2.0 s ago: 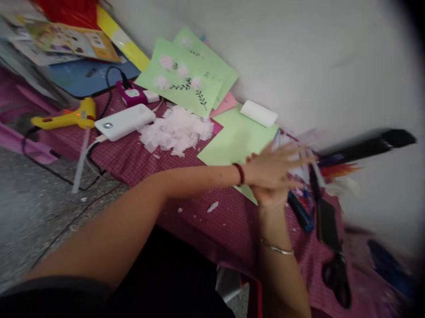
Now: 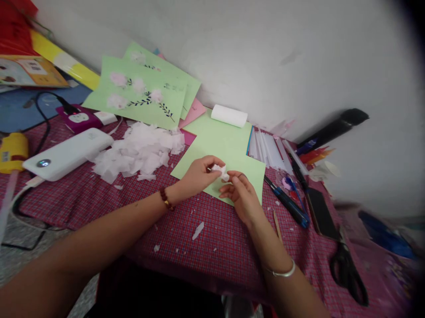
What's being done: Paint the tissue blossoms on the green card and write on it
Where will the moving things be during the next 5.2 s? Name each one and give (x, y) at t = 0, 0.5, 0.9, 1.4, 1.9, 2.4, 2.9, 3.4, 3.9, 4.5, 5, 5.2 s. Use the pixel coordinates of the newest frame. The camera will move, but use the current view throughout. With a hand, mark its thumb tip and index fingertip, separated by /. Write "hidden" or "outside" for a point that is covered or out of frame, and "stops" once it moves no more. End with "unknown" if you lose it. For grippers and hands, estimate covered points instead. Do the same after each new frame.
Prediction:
white tissue with red spots: (221, 172) (227, 179) (222, 174) (226, 182) (221, 177) (225, 187) (224, 176) (222, 170) (229, 179) (222, 178) (217, 172) (214, 180)
left hand: (220, 173)/(224, 167) (225, 170)/(221, 172) (218, 164)/(215, 168) (227, 175)/(222, 174) (216, 166)/(215, 168) (225, 188)/(223, 184) (225, 176)/(224, 174) (205, 153)/(204, 162) (217, 164)/(216, 169) (218, 165)/(215, 166) (200, 148)/(205, 147) (216, 159)/(222, 158)
right hand: (231, 178)/(229, 175) (229, 180)/(231, 182) (226, 183)/(229, 181) (233, 181)/(238, 180) (226, 188)/(227, 186) (232, 179)/(233, 184) (246, 175)/(245, 174) (243, 176)/(245, 176) (248, 174)/(246, 178) (248, 174)/(249, 179) (249, 174)/(247, 179) (241, 179)/(239, 172)

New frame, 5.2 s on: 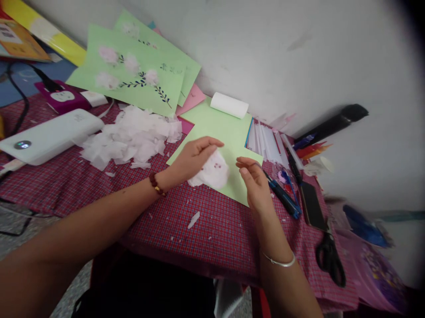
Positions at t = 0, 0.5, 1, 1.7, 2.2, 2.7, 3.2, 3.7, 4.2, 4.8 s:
white tissue with red spots: (212, 170) (229, 174) (215, 172) (219, 196) (221, 187) (214, 169) (210, 180) (219, 174) (208, 172) (206, 183)
left hand: (215, 149)/(221, 148) (221, 165)/(221, 165) (214, 143)/(217, 151) (229, 170)/(230, 170) (221, 176)/(210, 177) (210, 139)/(206, 147) (221, 161)/(217, 163) (219, 157)/(213, 155) (219, 154)/(214, 156) (224, 158)/(229, 163)
right hand: (239, 170)/(237, 163) (246, 168)/(245, 175) (236, 171)/(231, 182) (232, 176)/(233, 183) (246, 169)/(242, 175) (253, 166)/(254, 171) (239, 172)/(242, 171) (235, 174)/(241, 175) (244, 170)/(245, 167) (238, 173)/(239, 168)

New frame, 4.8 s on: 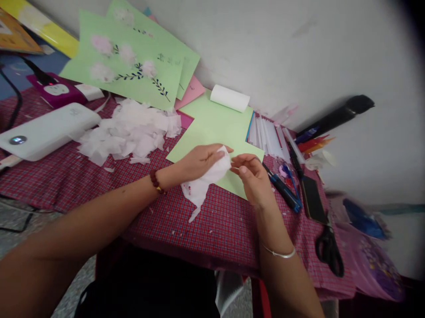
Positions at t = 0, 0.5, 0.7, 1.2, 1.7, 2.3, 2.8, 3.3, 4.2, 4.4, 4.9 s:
white tissue with red spots: (207, 178) (214, 179) (216, 184) (215, 180) (214, 151) (219, 177) (220, 188) (226, 165) (228, 152) (233, 157) (229, 180)
left hand: (224, 152)/(229, 157) (221, 176)/(217, 175) (218, 183)/(214, 183) (211, 177)/(206, 176) (204, 128)/(200, 138) (224, 159)/(220, 163) (220, 171)/(225, 173) (213, 149)/(207, 153) (221, 153)/(224, 156) (225, 161)/(226, 169) (240, 178)/(227, 188)
right hand: (238, 167)/(240, 162) (233, 167)/(232, 168) (234, 166)/(234, 171) (236, 166)/(240, 168) (236, 168)/(239, 171) (231, 170)/(234, 176) (247, 164)/(236, 165) (258, 159)/(259, 166) (247, 159)/(249, 164) (246, 163)/(242, 159) (230, 170)/(234, 175)

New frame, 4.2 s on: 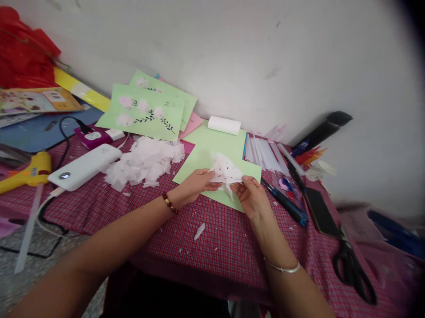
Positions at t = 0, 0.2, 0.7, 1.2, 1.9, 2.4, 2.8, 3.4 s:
white tissue with red spots: (225, 171) (229, 175) (228, 196) (232, 190) (226, 184) (225, 180) (220, 181) (222, 178)
left hand: (219, 173)/(223, 175) (223, 179)/(225, 186) (235, 193)/(226, 203) (221, 180)/(222, 188) (218, 170)/(220, 178) (216, 166)/(216, 177) (208, 160)/(198, 171) (202, 154)/(202, 162)
right hand: (242, 176)/(246, 180) (240, 179)/(238, 176) (227, 187)/(232, 191) (237, 180)/(239, 184) (240, 178)/(244, 183) (238, 180)/(241, 171) (233, 185)/(236, 185) (237, 187)/(236, 182)

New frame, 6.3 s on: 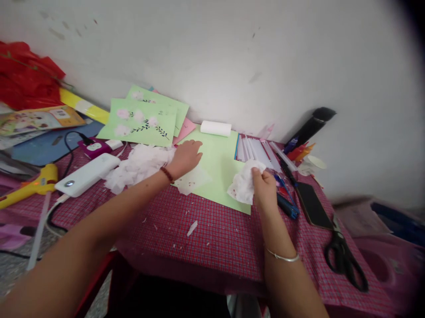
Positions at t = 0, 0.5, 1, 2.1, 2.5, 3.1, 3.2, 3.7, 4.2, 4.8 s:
white tissue with red spots: (245, 182) (226, 183) (223, 195) (220, 199) (220, 201) (218, 202) (218, 202) (221, 188) (224, 195) (211, 180)
left hand: (206, 159)/(207, 156) (224, 182)/(224, 183) (218, 182)/(220, 185) (219, 183)/(217, 188) (218, 188)/(216, 190) (220, 189)/(220, 190) (219, 188)/(220, 189) (216, 188)/(221, 173) (222, 187)/(220, 191) (195, 159)/(196, 167)
right hand: (250, 169)/(248, 178) (223, 185)/(218, 173) (224, 185)/(221, 180) (223, 187)/(221, 191) (223, 188)/(220, 192) (224, 188)/(223, 191) (225, 186)/(224, 190) (224, 185)/(222, 188) (227, 182)/(225, 181) (237, 177)/(237, 182)

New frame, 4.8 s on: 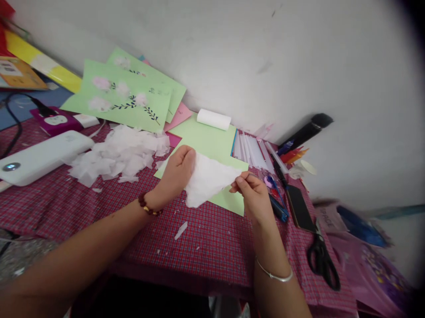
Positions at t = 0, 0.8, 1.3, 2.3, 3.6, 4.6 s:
white tissue with red spots: (208, 178) (198, 189) (222, 191) (218, 217) stops
left hand: (192, 151)/(192, 161) (199, 158)/(196, 167) (199, 163)/(202, 165) (225, 197)/(223, 203) (217, 202)/(222, 207) (218, 197)/(220, 203)
right hand: (237, 178)/(236, 182) (217, 190)/(217, 188) (256, 174)/(258, 185) (224, 191)/(225, 196) (225, 197)/(225, 196) (224, 198)/(223, 197)

